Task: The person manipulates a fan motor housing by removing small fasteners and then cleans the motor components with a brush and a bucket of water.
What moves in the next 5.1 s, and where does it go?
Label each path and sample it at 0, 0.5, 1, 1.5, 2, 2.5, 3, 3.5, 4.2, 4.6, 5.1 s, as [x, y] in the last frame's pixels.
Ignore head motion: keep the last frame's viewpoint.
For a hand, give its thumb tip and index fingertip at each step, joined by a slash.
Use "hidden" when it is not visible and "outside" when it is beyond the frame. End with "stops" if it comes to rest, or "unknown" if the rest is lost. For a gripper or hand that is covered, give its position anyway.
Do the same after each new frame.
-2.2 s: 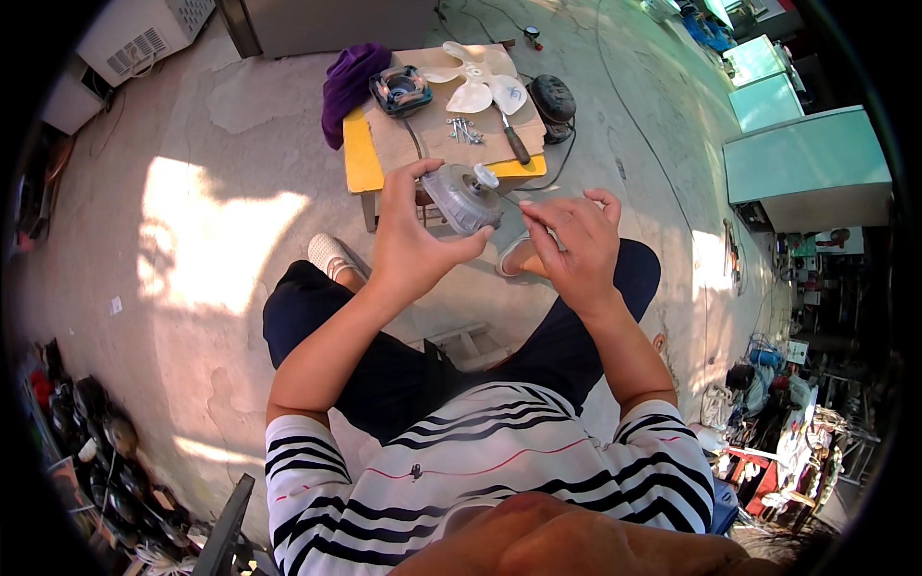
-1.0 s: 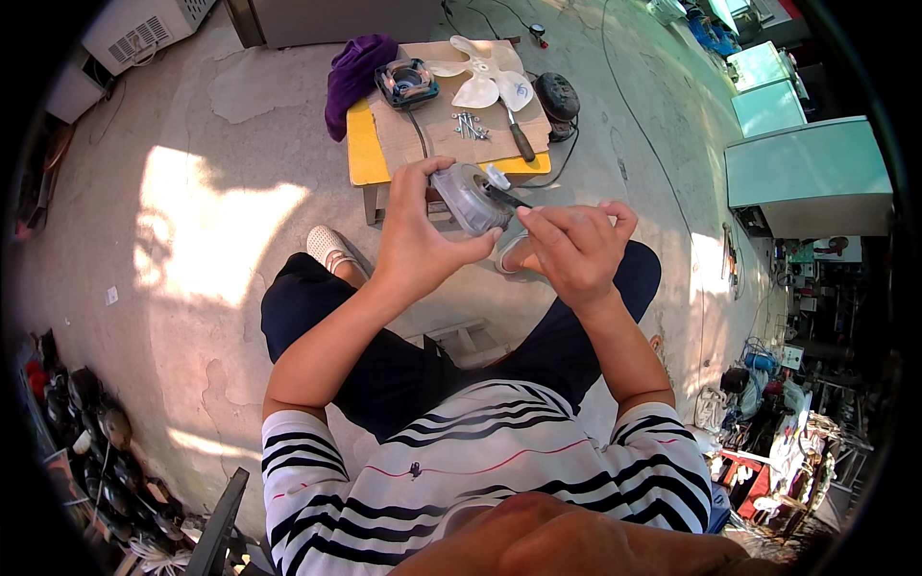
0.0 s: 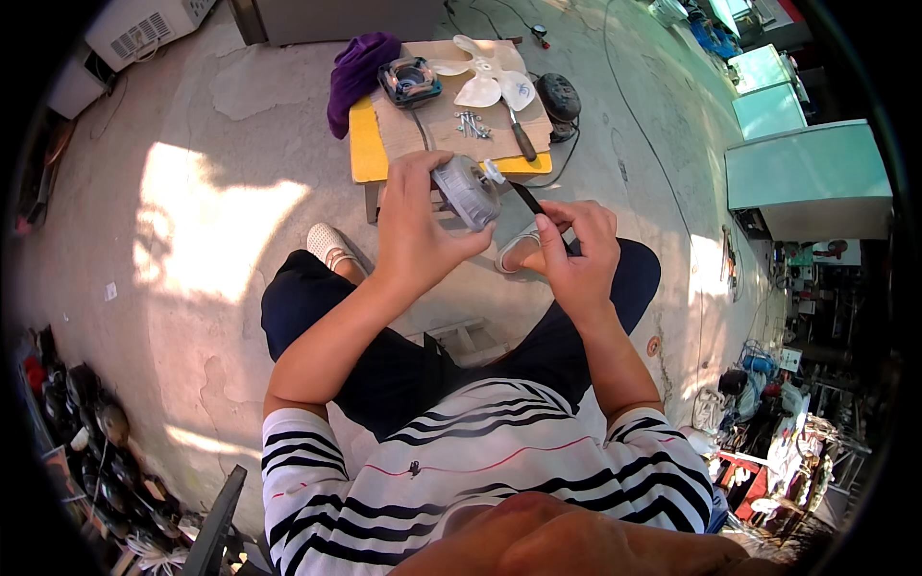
gray metal fan motor housing with rotor: [467, 192] [461, 180] [465, 183] [463, 180] [461, 180] [461, 177] [464, 179] [470, 182] [469, 179] [390, 130] [459, 188]
flat black metal blade: [537, 210] [526, 232] [527, 231] [541, 235] [532, 219] [544, 225] [545, 210] [555, 232] [557, 201] [510, 164] [508, 155]
left hand: [483, 224]/[447, 152] [475, 204]/[435, 157] [475, 208]/[435, 156] [478, 200]/[435, 155] [479, 198]/[435, 157] [477, 196]/[434, 149] [482, 206]/[436, 147] [484, 217]/[443, 148] [451, 175]/[464, 168] [369, 132]/[384, 123] [431, 168]/[456, 173]
right hand: [542, 222]/[547, 205] [534, 227]/[525, 222] [534, 223]/[524, 220] [544, 227]/[533, 224] [537, 229]/[543, 216] [548, 230]/[550, 217] [564, 227]/[559, 208] [556, 220]/[545, 225] [557, 200]/[555, 186] [509, 159]/[513, 152] [491, 154]/[476, 138]

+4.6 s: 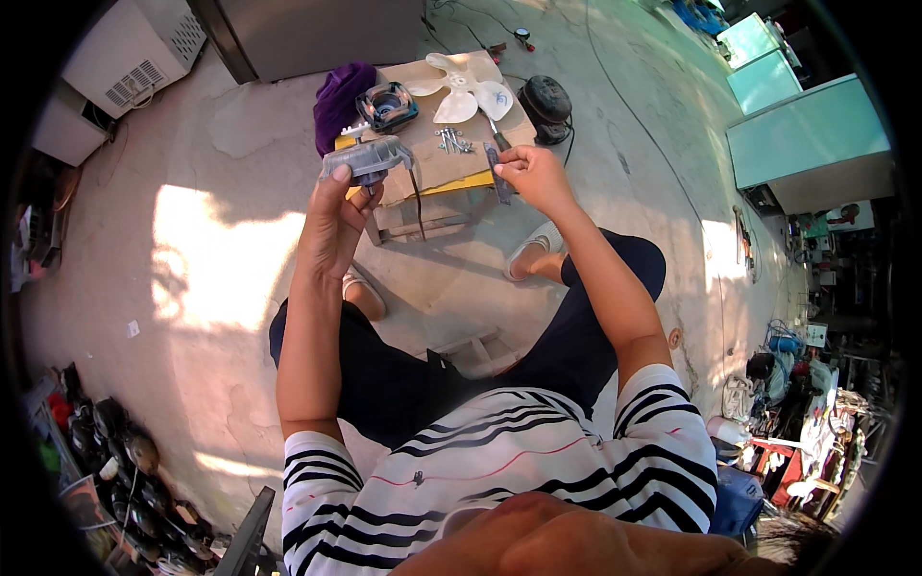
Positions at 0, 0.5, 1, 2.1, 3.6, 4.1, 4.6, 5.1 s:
gray metal fan motor housing with rotor: [366, 160] [439, 207] [449, 220] [452, 233] [424, 188] [420, 181] [411, 174] [414, 175]
left hand: [344, 166]/[363, 153] [406, 192]/[436, 192] [422, 198]/[455, 200] [429, 233]/[451, 195] [392, 180]/[422, 174] [388, 171]/[416, 171] [380, 166]/[405, 165] [383, 168]/[403, 167]
right hand: [495, 170]/[500, 162] [466, 169]/[451, 155] [464, 195]/[451, 180] [490, 222]/[482, 207] [481, 233]/[485, 210] [493, 220]/[495, 213] [487, 256]/[484, 242] [493, 244]/[477, 232]

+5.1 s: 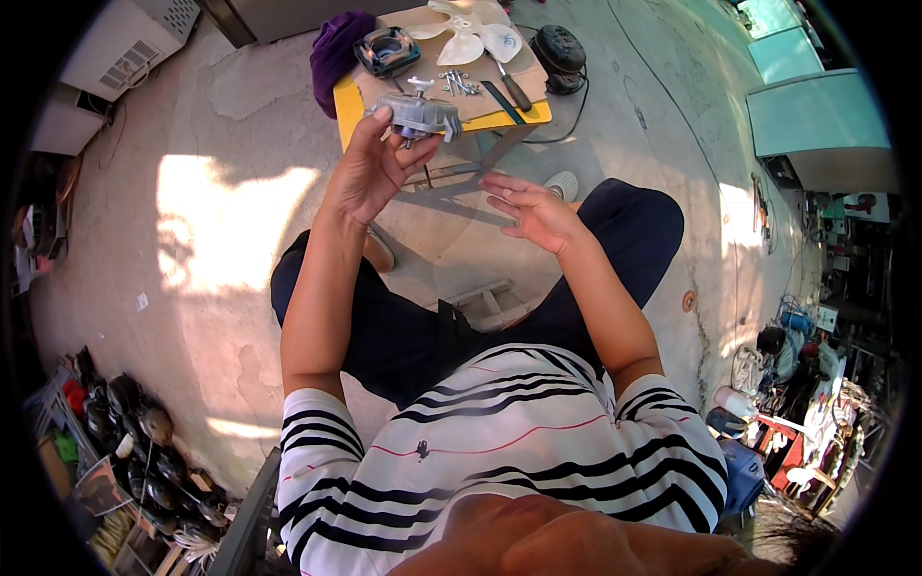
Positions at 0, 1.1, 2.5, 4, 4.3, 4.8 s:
gray metal fan motor housing with rotor: [416, 115] [422, 120] [427, 124] [260, 99] [243, 114] [220, 128]
purple cloth: [337, 52] [337, 52] [337, 52] [337, 52] [352, 27] [310, 52]
left hand: [382, 109]/[406, 109] [389, 111]/[417, 111] [399, 113]/[424, 113] [303, 103]/[219, 110] [291, 116]/[201, 130] [218, 155]/[204, 134]
right hand: [504, 190]/[488, 178] [495, 186]/[485, 189] [474, 217]/[481, 185] [412, 60]/[402, 50] [306, 82]/[296, 75] [298, 58]/[303, 50]

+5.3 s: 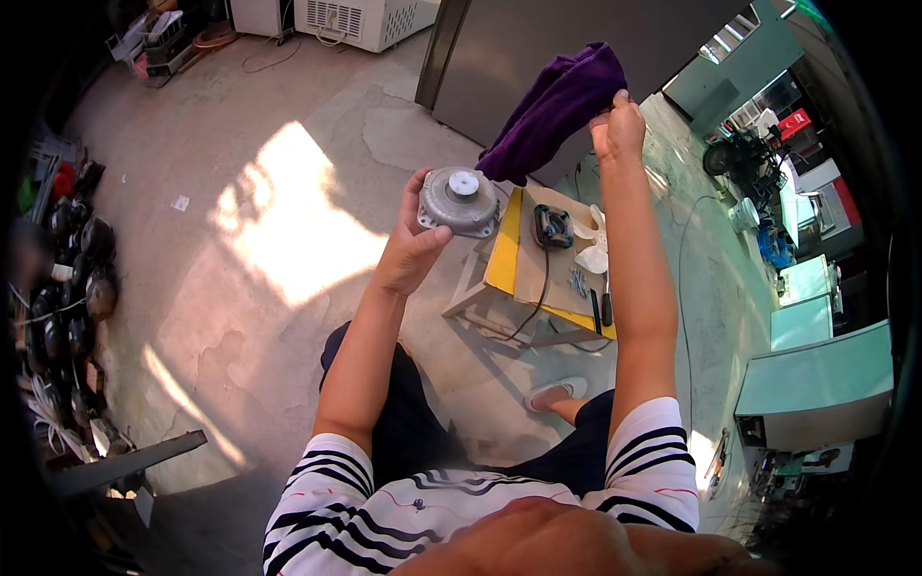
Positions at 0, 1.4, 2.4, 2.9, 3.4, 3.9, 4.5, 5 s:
gray metal fan motor housing with rotor: [460, 202] [579, 360] [548, 344] [445, 327] [438, 312] [564, 298] [651, 278] [766, 356]
purple cloth: [556, 111] [629, 411] [564, 419] [559, 291] [509, 269] [524, 259] [524, 259] hidden
left hand: [449, 233]/[433, 170] [579, 391]/[561, 309] [554, 374]/[520, 313] [440, 353]/[419, 303] [421, 335]/[413, 295] [561, 296]/[549, 290] [657, 257]/[640, 286] [782, 334]/[756, 359]
right hand: [618, 88]/[608, 80] [598, 417]/[616, 381] [578, 388]/[578, 379] [600, 251]/[598, 230] [507, 286]/[514, 266] [524, 417]/[518, 397] [530, 417]/[530, 409] [636, 428]/[638, 420]

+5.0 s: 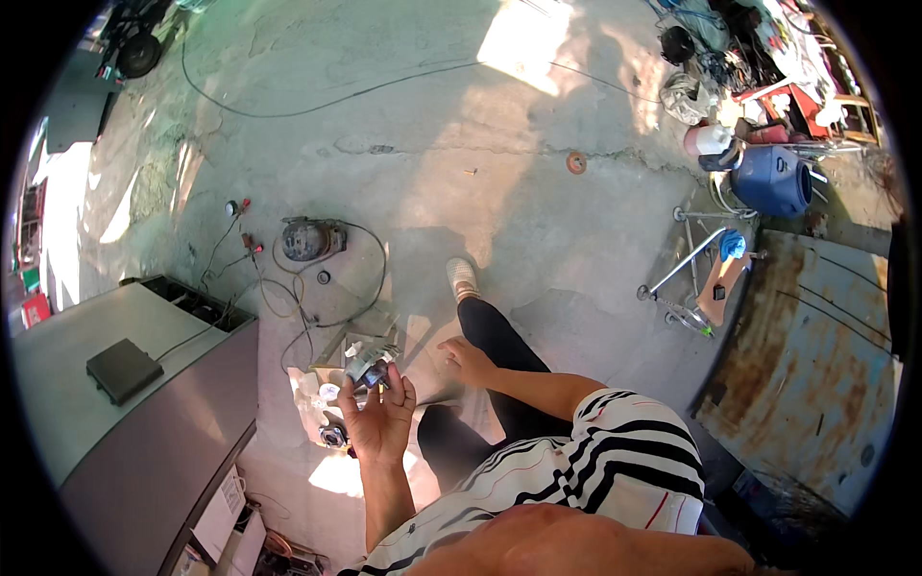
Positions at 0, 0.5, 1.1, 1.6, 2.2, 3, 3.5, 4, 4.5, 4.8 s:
gray metal fan motor housing with rotor: [370, 363] [424, 215] [699, 244] [748, 242] [735, 92] [784, 117] [787, 81] [751, 32] [784, 42] [817, 127]
left hand: [343, 380]/[376, 366] [386, 204]/[417, 219] [718, 222]/[673, 227] [770, 229]/[725, 225] [753, 72]/[707, 83] [794, 104]/[774, 112] [795, 71]/[774, 74] [755, 18]/[739, 31] [790, 34]/[775, 37] [826, 123]/[809, 122]
right hand: [450, 359]/[444, 348] [621, 335]/[621, 336] [522, 452]/[518, 451] [570, 431]/[558, 437] [607, 395]/[603, 395] [663, 355]/[657, 356] [688, 342]/[687, 342] [715, 264]/[710, 263] [684, 289]/[679, 289] [631, 324]/[626, 326]

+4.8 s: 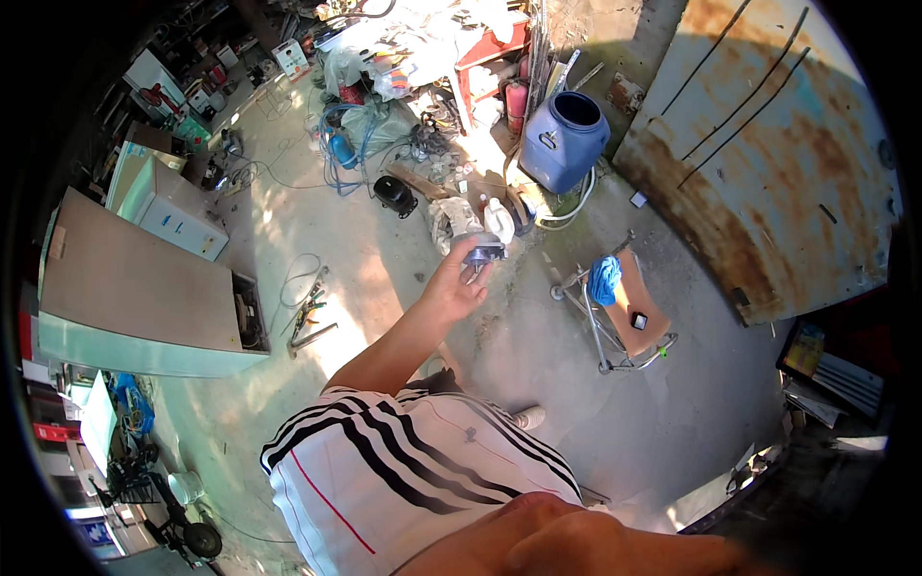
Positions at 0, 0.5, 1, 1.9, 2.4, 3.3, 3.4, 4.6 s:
gray metal fan motor housing with rotor: [480, 249] [660, 333] [761, 325] [827, 367] [848, 323] [852, 242] [851, 238] [833, 175]
left hand: [473, 239]/[472, 248] [662, 322]/[646, 331] [769, 314]/[754, 322] [833, 360]/[822, 364] [851, 317]/[844, 322] [855, 238]/[850, 242] [853, 235]/[848, 238] [833, 171]/[831, 175]
right hand: [585, 471]/[585, 474] [615, 519]/[613, 523] [622, 533]/[619, 536] [752, 486]/[749, 487] [783, 411]/[779, 413] [839, 271]/[838, 269] [836, 269]/[834, 266] [839, 215]/[837, 216]

